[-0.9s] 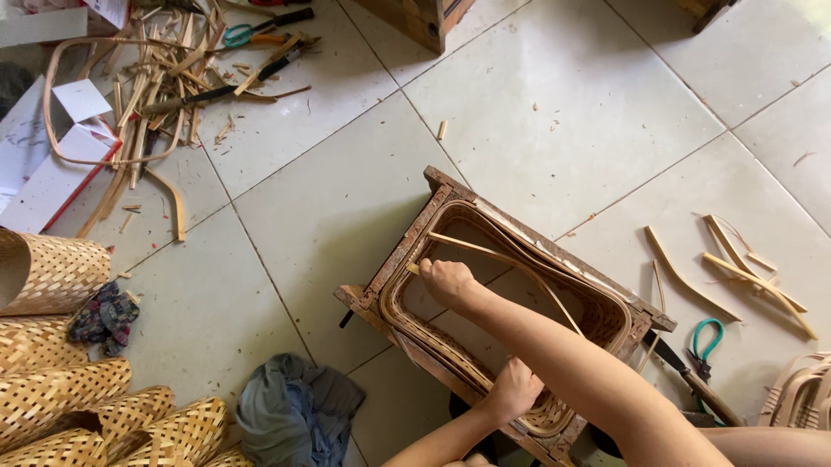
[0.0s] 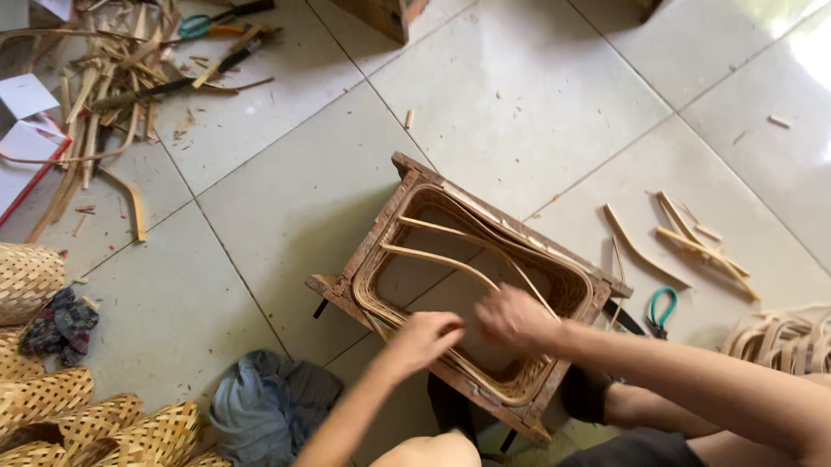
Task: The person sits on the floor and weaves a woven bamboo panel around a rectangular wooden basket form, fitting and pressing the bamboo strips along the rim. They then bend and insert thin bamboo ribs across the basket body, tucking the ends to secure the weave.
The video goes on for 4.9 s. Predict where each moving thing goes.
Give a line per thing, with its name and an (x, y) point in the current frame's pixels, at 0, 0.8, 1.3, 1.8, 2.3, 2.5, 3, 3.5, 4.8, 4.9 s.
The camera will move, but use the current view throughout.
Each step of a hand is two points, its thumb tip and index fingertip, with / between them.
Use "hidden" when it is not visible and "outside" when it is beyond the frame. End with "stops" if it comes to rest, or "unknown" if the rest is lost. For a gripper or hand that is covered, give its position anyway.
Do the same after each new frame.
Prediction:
wooden form with woven basket: (470, 298) (457, 227) (468, 248) (469, 253) (468, 253) (467, 253) (465, 253) (465, 253) (477, 265) (477, 264)
wooden-handled knife: (628, 323) (628, 323) (628, 323) (670, 368) (727, 276) (717, 282) (705, 264) (690, 290) (724, 346) (718, 334)
curved bamboo rib: (454, 265) (512, 215) stops
left hand: (457, 338)/(457, 323) (462, 314)/(465, 279) (493, 334)/(489, 301) (515, 320)/(508, 306) (514, 317)/(508, 305) (514, 316)/(508, 304) (515, 316)/(509, 305) (515, 315)/(508, 304) (516, 328)/(510, 324) (517, 328)/(512, 326)
right hand: (481, 334)/(486, 317) (564, 302)/(536, 271) (597, 305)/(595, 285) (606, 332)/(617, 317) (584, 325)/(571, 289) (569, 321)/(552, 304) (564, 312)/(552, 308) (556, 325)/(550, 306) (596, 367)/(583, 323) (638, 355)/(640, 316)

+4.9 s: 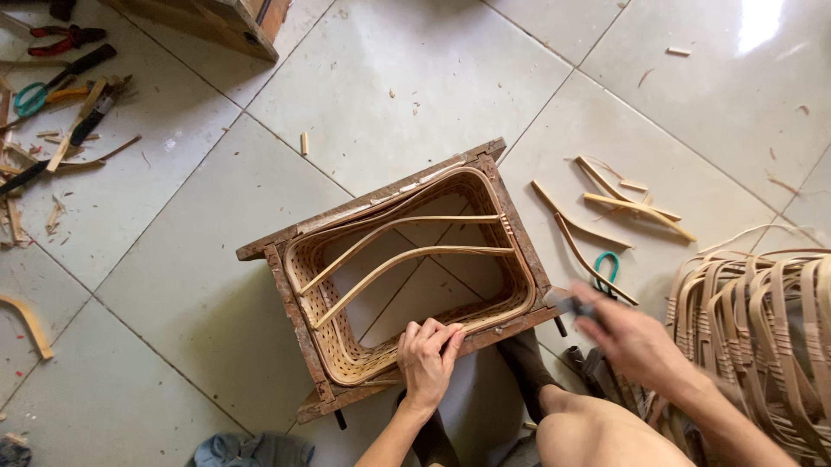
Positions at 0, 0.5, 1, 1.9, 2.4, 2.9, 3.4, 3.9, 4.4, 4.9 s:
wooden-handled knife: (623, 340) (608, 347) (603, 359) stops
curved bamboo rib: (584, 263) (584, 263) (584, 263) (575, 217) (491, 276) (486, 267) (485, 272) (484, 274) (477, 257) (477, 257)
curved bamboo rib: (574, 224) (574, 224) (574, 224) (574, 224) (574, 224) (574, 224) (574, 224) (574, 224) (583, 228) (564, 143)
left hand: (463, 333)/(458, 330) (461, 361)/(458, 328) (463, 354)/(457, 326) (472, 368)/(467, 337) (472, 366)/(465, 334) (459, 322)/(449, 307) (407, 219)/(403, 209) (406, 217)/(404, 210) (416, 296)/(415, 286) (455, 380)/(438, 357)
right hand: (583, 328)/(577, 287) (589, 315)/(594, 296) (480, 330)/(476, 324) (573, 206)/(573, 199) (459, 189)/(456, 194) (445, 202)/(451, 210) (448, 212)/(454, 216) (449, 213)/(449, 218) (532, 160)/(536, 156) (543, 115)/(547, 117)

